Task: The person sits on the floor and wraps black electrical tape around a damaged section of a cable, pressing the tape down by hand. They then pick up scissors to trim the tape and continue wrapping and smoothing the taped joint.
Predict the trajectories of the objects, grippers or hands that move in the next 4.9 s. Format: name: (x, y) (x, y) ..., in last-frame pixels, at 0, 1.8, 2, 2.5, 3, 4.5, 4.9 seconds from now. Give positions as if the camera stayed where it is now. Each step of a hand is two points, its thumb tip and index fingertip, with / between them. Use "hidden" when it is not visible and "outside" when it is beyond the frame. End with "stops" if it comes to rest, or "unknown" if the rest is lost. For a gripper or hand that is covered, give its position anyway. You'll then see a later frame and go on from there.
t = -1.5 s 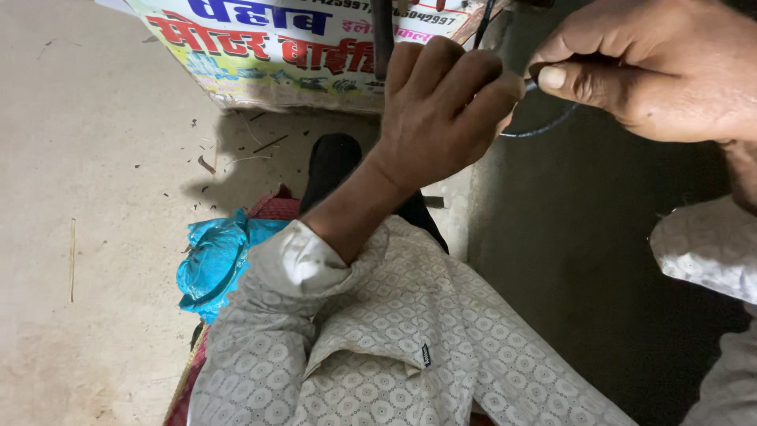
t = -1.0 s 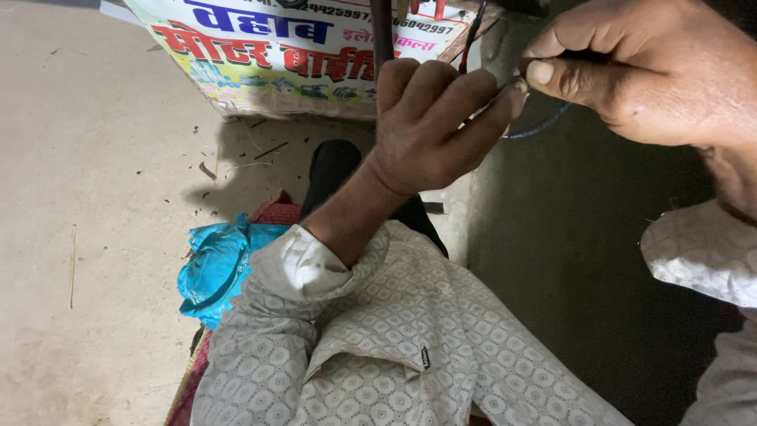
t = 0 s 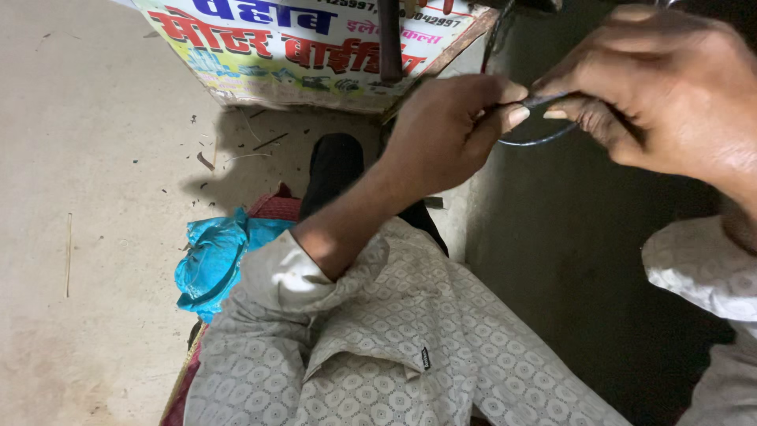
cable with black taped joint: (535, 101) (482, 78) (493, 60) (481, 108) (481, 108) (476, 59) (496, 54)
black electrical tape roll: hidden (502, 37) (494, 83) (498, 168) (503, 179) (567, 161) (567, 83)
left hand: (530, 109)/(525, 93) (464, 90)/(466, 64) (457, 116)/(458, 72) (493, 192)/(499, 150) (497, 169)/(498, 162) (458, 101)/(452, 53) (472, 75)/(477, 20)
right hand: (564, 114)/(547, 89) (484, 43)/(492, 30) (478, 108)/(494, 96) (481, 190)/(495, 176) (495, 195)/(502, 190) (565, 196)/(551, 175) (569, 119)/(548, 112)

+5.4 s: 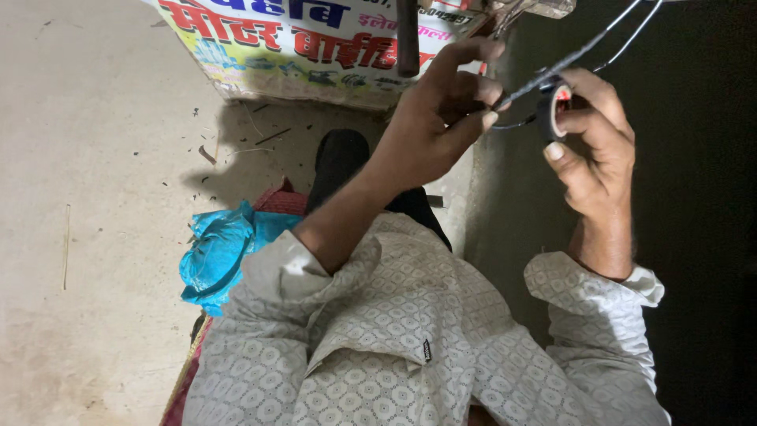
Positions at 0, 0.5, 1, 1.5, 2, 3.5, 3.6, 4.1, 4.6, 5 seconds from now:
cable with black taped joint: (526, 89) (524, 93) (527, 99) (524, 97) (531, 100) (541, 108) (549, 110) (545, 121) stops
black electrical tape roll: (554, 111) (526, 115) (527, 124) (525, 123) (528, 131) (508, 92) (524, 97) (542, 109) (548, 146) (519, 159)
left hand: (491, 114)/(487, 57) (486, 104)/(489, 29) (487, 110)/(504, 36) (485, 99)/(493, 50) (504, 102)/(494, 51) (517, 129)/(495, 49) (517, 131)/(518, 57) (513, 141)/(523, 60) (508, 140)/(512, 55) (496, 150)/(503, 71)
right hand: (545, 143)/(548, 130) (524, 151)/(527, 124) (526, 165)/(526, 139) (525, 163)/(524, 136) (526, 170)/(526, 143) (528, 127)/(543, 86) (528, 131)/(536, 94) (544, 151)/(549, 120) (549, 136)/(542, 116) (557, 172)/(541, 148)

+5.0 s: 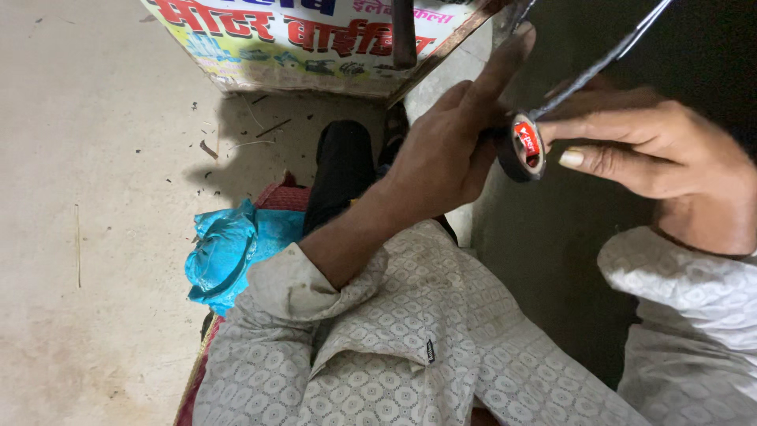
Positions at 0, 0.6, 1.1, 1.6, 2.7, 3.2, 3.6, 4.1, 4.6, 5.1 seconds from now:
cable with black taped joint: (548, 106) (555, 112) (551, 119) (542, 106) (522, 97) (529, 94) (521, 99) (527, 89) (525, 85) (527, 76)
black electrical tape roll: (523, 147) (523, 88) (555, 132) (545, 144) (535, 132) (486, 79) (536, 123) (490, 106) (541, 110) (486, 71)
left hand: (499, 139)/(504, 57) (495, 143)/(490, 30) (518, 139)/(521, 27) (489, 113)/(523, 90) (497, 112)/(503, 93) (482, 128)/(486, 119) (502, 118)/(504, 94) (481, 121)/(493, 98) (498, 108)/(503, 87) (476, 117)/(480, 103)
right hand: (563, 159)/(546, 136) (498, 117)/(554, 87) (558, 135)/(531, 104) (545, 120)/(534, 108) (540, 105)/(535, 94) (508, 105)/(532, 72) (542, 106)/(539, 92) (518, 129)/(524, 88) (527, 93)/(524, 79) (508, 101)/(523, 67)

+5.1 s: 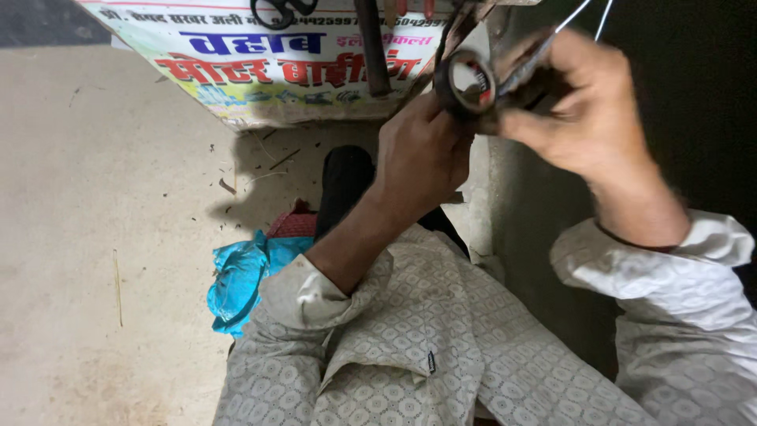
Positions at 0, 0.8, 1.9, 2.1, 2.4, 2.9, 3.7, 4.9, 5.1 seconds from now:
cable with black taped joint: (511, 83) (509, 80) (507, 81) (508, 80) (500, 100) (516, 74) (507, 82) (513, 72) (512, 71)
black electrical tape roll: (467, 84) (496, 119) (493, 125) (471, 65) (481, 79) (499, 104) (529, 116) (514, 110) (477, 85)
left hand: (467, 128)/(468, 115) (472, 119)/(487, 80) (467, 123)/(487, 81) (468, 128)/(476, 113) (488, 113)/(490, 84) (474, 117)/(483, 85) (482, 99)/(486, 82) (475, 104)/(488, 62) (467, 117)/(479, 86)
right hand: (494, 110)/(503, 75) (528, 128)/(514, 100) (525, 134)/(509, 108) (499, 89)/(513, 69) (510, 69)/(495, 59) (537, 109)/(522, 107) (529, 91)/(521, 86) (537, 93)/(524, 83) (511, 94)/(516, 65)

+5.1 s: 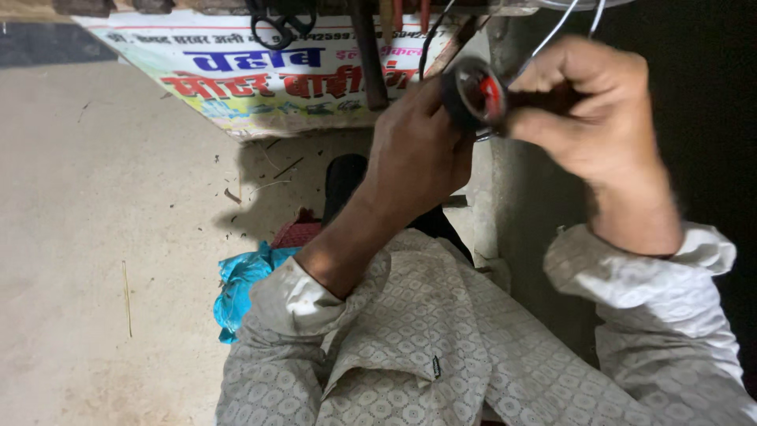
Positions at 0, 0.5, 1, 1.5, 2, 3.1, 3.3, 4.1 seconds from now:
black electrical tape roll: (475, 96) (523, 105) (500, 95) (530, 113) (502, 105) (479, 53) (509, 71) (502, 67)
left hand: (467, 126)/(478, 95) (492, 112)/(488, 102) (473, 119)/(484, 96) (495, 112)/(489, 113) (480, 118)/(488, 92) (487, 111)/(478, 101) (494, 104)/(488, 96) (494, 100)/(489, 90)
right hand: (509, 104)/(514, 75) (527, 87)/(514, 75) (514, 112)/(518, 85) (534, 86)/(517, 80) (530, 107)/(525, 86) (502, 79)/(513, 59) (514, 54)/(495, 37) (507, 43)/(492, 33)

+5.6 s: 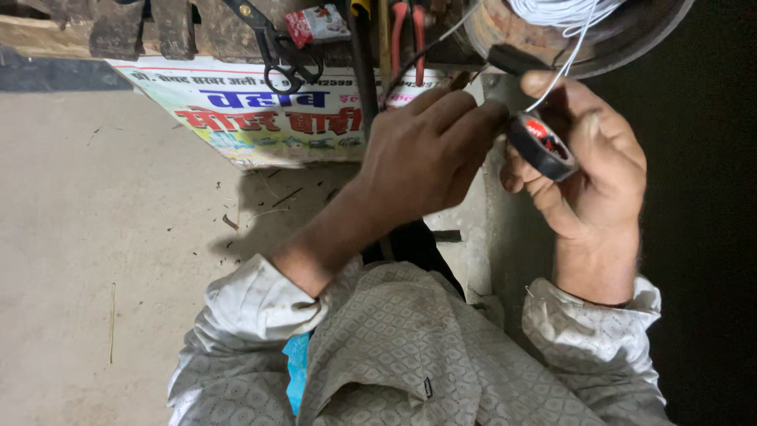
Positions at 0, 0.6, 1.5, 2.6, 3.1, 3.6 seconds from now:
cable with black taped joint: (511, 117) (503, 126) (502, 122) (499, 114) (501, 130) (496, 102)
black electrical tape roll: (543, 146) (504, 109) (527, 93) (520, 100) (554, 65) (545, 60)
left hand: (494, 137)/(503, 106) (502, 138)/(491, 130) (484, 140)/(494, 113) (496, 135)/(499, 115) (579, 186)/(579, 123) (527, 130)/(510, 77)
right hand: (585, 121)/(532, 101) (527, 79)/(512, 92) (564, 114)/(529, 108) (527, 147)/(515, 109) (562, 104)/(571, 77) (554, 75)/(574, 70)

